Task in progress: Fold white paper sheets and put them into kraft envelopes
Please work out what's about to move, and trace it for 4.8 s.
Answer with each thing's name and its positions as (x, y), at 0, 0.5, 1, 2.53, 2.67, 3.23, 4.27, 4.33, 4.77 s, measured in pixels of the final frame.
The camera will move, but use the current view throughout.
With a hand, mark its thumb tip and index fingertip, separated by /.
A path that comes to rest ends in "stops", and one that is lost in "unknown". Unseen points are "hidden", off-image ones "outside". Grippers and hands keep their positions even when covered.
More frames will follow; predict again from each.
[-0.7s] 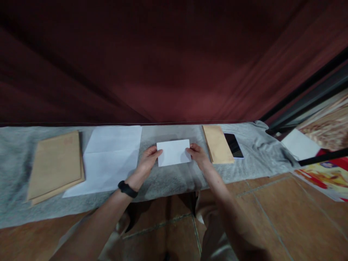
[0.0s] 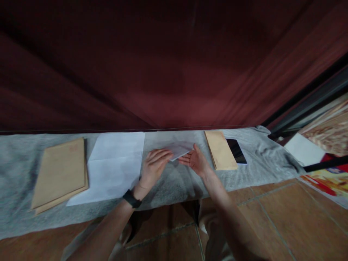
folded white paper: (179, 151) (182, 174) (171, 152) (173, 160) (174, 159) (176, 159) (178, 159) (178, 158) (170, 153)
left hand: (167, 160)/(173, 157) (172, 158)/(172, 155) (160, 152)/(159, 157) (188, 181)/(183, 167) (188, 181)/(183, 167) (173, 165)/(172, 153) (177, 165)/(171, 152) (181, 169)/(175, 153) (167, 153)/(170, 154)
right hand: (192, 144)/(183, 151) (180, 164)/(179, 164) (187, 154)/(187, 153) (179, 162)/(175, 158) (179, 164)/(176, 157) (179, 165)/(180, 154) unknown

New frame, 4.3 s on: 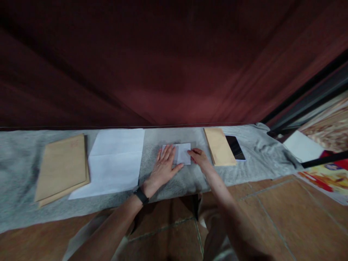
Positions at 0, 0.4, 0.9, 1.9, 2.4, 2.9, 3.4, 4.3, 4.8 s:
folded white paper: (177, 154) (169, 148) (176, 157) (175, 157) (175, 158) (173, 158) (176, 160) stops
left hand: (180, 164)/(175, 149) (166, 148)/(169, 149) (164, 154)/(161, 144) (183, 173)/(182, 159) (175, 167)/(176, 156) (169, 163)/(167, 151) (170, 163)/(167, 151) stops
right hand: (185, 150)/(189, 156) (185, 148)/(183, 150) (183, 154)/(184, 154) (177, 155)/(175, 150) (173, 160)/(172, 151) (174, 163)/(177, 152) (184, 160)/(189, 150) (183, 162)/(186, 151) (190, 159)/(193, 155)

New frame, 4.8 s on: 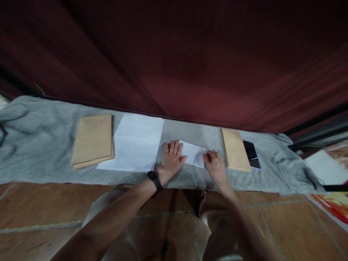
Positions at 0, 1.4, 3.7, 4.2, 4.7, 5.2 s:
folded white paper: (191, 154) (190, 153) (194, 151) (194, 150) (201, 147) (201, 147)
kraft envelope: (93, 138) (93, 138) hidden (160, 137) (161, 141) (162, 152)
left hand: (186, 157)/(182, 144) (179, 154)/(178, 143) unknown
right hand: (204, 156)/(207, 153) (199, 155)/(198, 156) (202, 153)/(200, 152) (201, 147)/(201, 142) (183, 149)/(181, 148) (184, 154)/(183, 154)

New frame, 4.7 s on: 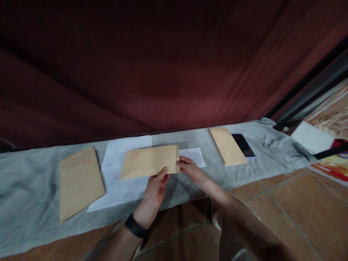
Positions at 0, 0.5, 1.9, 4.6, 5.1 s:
kraft envelope: (151, 161) (154, 172) (164, 168) (160, 169) (151, 166)
left hand: (167, 169)/(161, 166) (174, 179)/(168, 155) (169, 181)/(170, 154) (161, 178)/(166, 156) (153, 177)/(153, 153)

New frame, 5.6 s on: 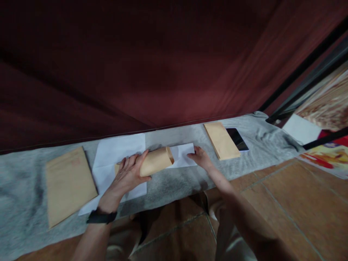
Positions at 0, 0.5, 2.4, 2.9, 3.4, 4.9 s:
folded white paper: (182, 155) (187, 145) (180, 162) (180, 163) (181, 164) (183, 160)
kraft envelope: (145, 165) (147, 164) (153, 169) stops
left hand: (147, 175)/(147, 151) (150, 177)/(148, 151) (164, 178)/(165, 154) (164, 176)/(170, 155) (166, 177)/(172, 156) (170, 168)/(166, 152)
right hand: (188, 155)/(189, 154) (198, 144)/(198, 144) (189, 157)/(189, 159) (188, 158)/(190, 159) (187, 158)/(190, 159) (189, 156)/(189, 158)

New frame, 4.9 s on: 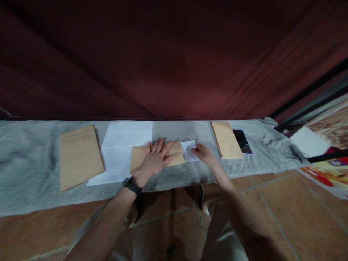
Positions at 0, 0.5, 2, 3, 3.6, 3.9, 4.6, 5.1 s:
left hand: (173, 157)/(170, 142) (177, 167)/(176, 144) (176, 167)/(178, 142) (176, 166)/(178, 141) (176, 166)/(177, 141) (176, 166)/(178, 141) (176, 166)/(177, 141) (175, 167)/(177, 148)
right hand: (192, 150)/(192, 152) (192, 150)/(192, 152) (191, 151)/(190, 154) (184, 151)/(181, 156) (183, 152)/(180, 153) (182, 152)/(180, 154) (183, 152)/(181, 153) (184, 153)/(183, 151)

